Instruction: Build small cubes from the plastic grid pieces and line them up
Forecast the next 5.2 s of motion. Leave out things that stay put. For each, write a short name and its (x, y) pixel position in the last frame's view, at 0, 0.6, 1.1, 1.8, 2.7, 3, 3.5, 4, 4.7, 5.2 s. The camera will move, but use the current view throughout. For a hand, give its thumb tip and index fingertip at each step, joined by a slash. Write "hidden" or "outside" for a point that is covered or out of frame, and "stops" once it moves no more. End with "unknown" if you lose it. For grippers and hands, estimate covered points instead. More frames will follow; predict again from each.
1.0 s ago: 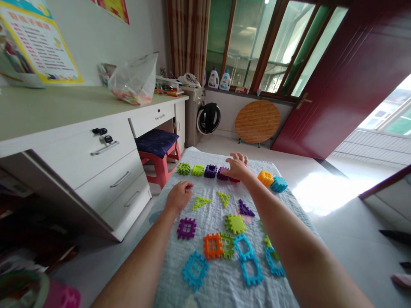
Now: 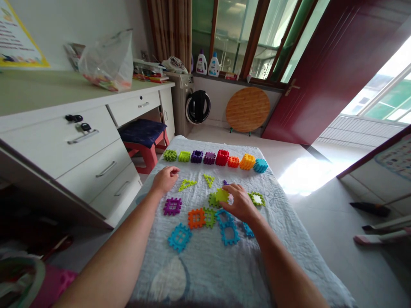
lime solid square tile: (222, 196) (225, 194) (223, 198) (215, 196) (199, 193) (196, 191) stops
lime window grid tile: hidden hidden hidden hidden (252, 208) (248, 200) (248, 201) (247, 203) (233, 194) (230, 193)
green solid square tile: (250, 214) (250, 214) (250, 214) (250, 214) (250, 214) (250, 214) (250, 214) (250, 214) (240, 202) hidden
left hand: (177, 175)/(179, 171) (177, 175)/(178, 172) (181, 174)/(183, 171) (213, 205)/(216, 187) (202, 193)/(207, 187) (197, 190)/(202, 183) (197, 201)/(202, 185) (197, 199)/(202, 183) (198, 190)/(200, 180) (196, 185)/(200, 179)
right hand: (222, 203)/(221, 191) (224, 201)/(225, 191) (223, 204)/(220, 191) (214, 202)/(213, 183) (247, 197)/(251, 200) (246, 211)/(250, 202) (246, 210)/(248, 205) (246, 211)/(249, 205) (240, 209)/(237, 199) (225, 192)/(225, 188)

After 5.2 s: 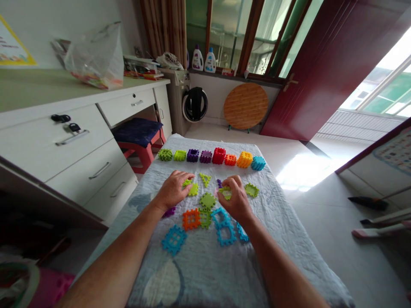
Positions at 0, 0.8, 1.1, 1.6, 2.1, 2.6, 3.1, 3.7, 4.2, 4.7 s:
lime window grid tile: (225, 192) (213, 199) (214, 189) (206, 195) (204, 192) (192, 188) (192, 189) (182, 164) (181, 152) (182, 152)
left hand: (191, 185)/(196, 179) (196, 189)/(200, 182) (195, 188)/(200, 182) (206, 198)/(207, 182) (204, 199)/(209, 180) (191, 195)/(198, 177) (194, 196)/(201, 176) (185, 171)/(188, 153) (181, 155)/(185, 141) (181, 158)/(188, 146)
right hand: (221, 192)/(221, 188) (219, 207)/(213, 193) (219, 194)/(217, 195) (232, 186)/(232, 178) (234, 188)/(232, 182) (233, 190)/(230, 185) stops

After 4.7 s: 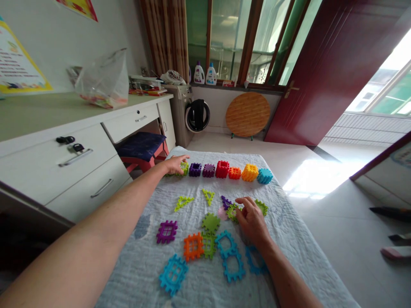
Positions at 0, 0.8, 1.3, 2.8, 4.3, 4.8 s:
green solid square tile: (232, 212) (232, 212) (232, 209) (241, 220) (219, 218) (213, 224)
green square frame tile: (261, 207) (261, 207) (261, 207) (254, 210) hidden hidden
left hand: (182, 173)/(190, 160) (200, 193)/(199, 182) (181, 201)/(182, 197) (183, 201)/(183, 198) (203, 223)/(204, 203) (213, 244)/(216, 212)
right hand: (238, 210)/(234, 204) (243, 209)/(240, 202) (233, 215)/(232, 212) (255, 210)/(256, 197) (218, 231)/(216, 209) (210, 241)/(212, 215)

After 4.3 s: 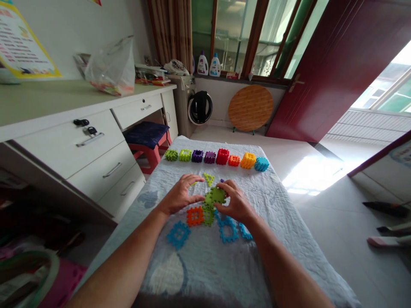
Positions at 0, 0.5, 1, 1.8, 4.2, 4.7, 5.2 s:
green solid square tile: (218, 195) (212, 199) (209, 200) (209, 200) hidden (172, 152) (172, 152)
left hand: (204, 196)/(205, 181) (212, 211)/(216, 188) (210, 211)/(215, 192) (210, 209)/(216, 193) unknown
right hand: (216, 204)/(215, 186) (209, 210)/(211, 190) (207, 212)/(208, 193) (217, 207)/(212, 194) (232, 194)/(227, 187) (236, 190)/(232, 185) (225, 199)/(220, 195)

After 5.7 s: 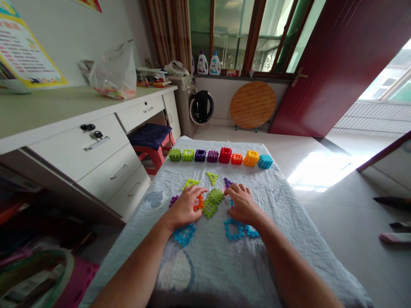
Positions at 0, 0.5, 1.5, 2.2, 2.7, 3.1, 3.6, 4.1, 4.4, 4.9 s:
green solid square tile: (216, 197) (216, 197) (215, 195) (218, 196) (223, 190) (213, 202) (211, 209) (211, 206) stops
blue square frame tile: (232, 204) (240, 199) (240, 199) (240, 199) (240, 199) (240, 199) (240, 199) (240, 199) (240, 199) hidden
left hand: (200, 209)/(210, 192) (196, 194)/(203, 184) (199, 194)/(207, 190) (215, 223)/(217, 201) (214, 225)/(216, 201) (213, 226)/(212, 186) (212, 220)/(216, 193) (214, 218)/(216, 189) (215, 217)/(215, 194) (217, 216)/(218, 196)
right hand: (230, 210)/(223, 198) (213, 216)/(209, 214) (221, 204)/(215, 205) (220, 202)/(218, 194) (228, 198)/(222, 185) (223, 210)/(214, 196) (213, 219)/(210, 198) (218, 215)/(213, 195) stops

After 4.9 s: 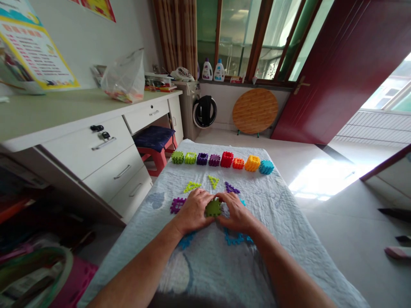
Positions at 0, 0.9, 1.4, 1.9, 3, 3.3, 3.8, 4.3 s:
green solid square tile: (213, 208) (217, 206) (217, 205) (216, 201) (179, 152) stops
left hand: (217, 219)/(218, 199) (218, 212)/(222, 196) (222, 211)/(221, 194) (219, 208)/(219, 192) (177, 159)/(180, 149) (176, 161)/(181, 150) (182, 163)/(185, 148) (197, 184)/(200, 178)
right hand: (220, 217)/(215, 200) (219, 205)/(217, 197) (221, 201)/(220, 197) (221, 202)/(222, 197) (226, 199)/(225, 195) (225, 200)/(225, 196) (228, 198)/(228, 193) (249, 185)/(248, 182)

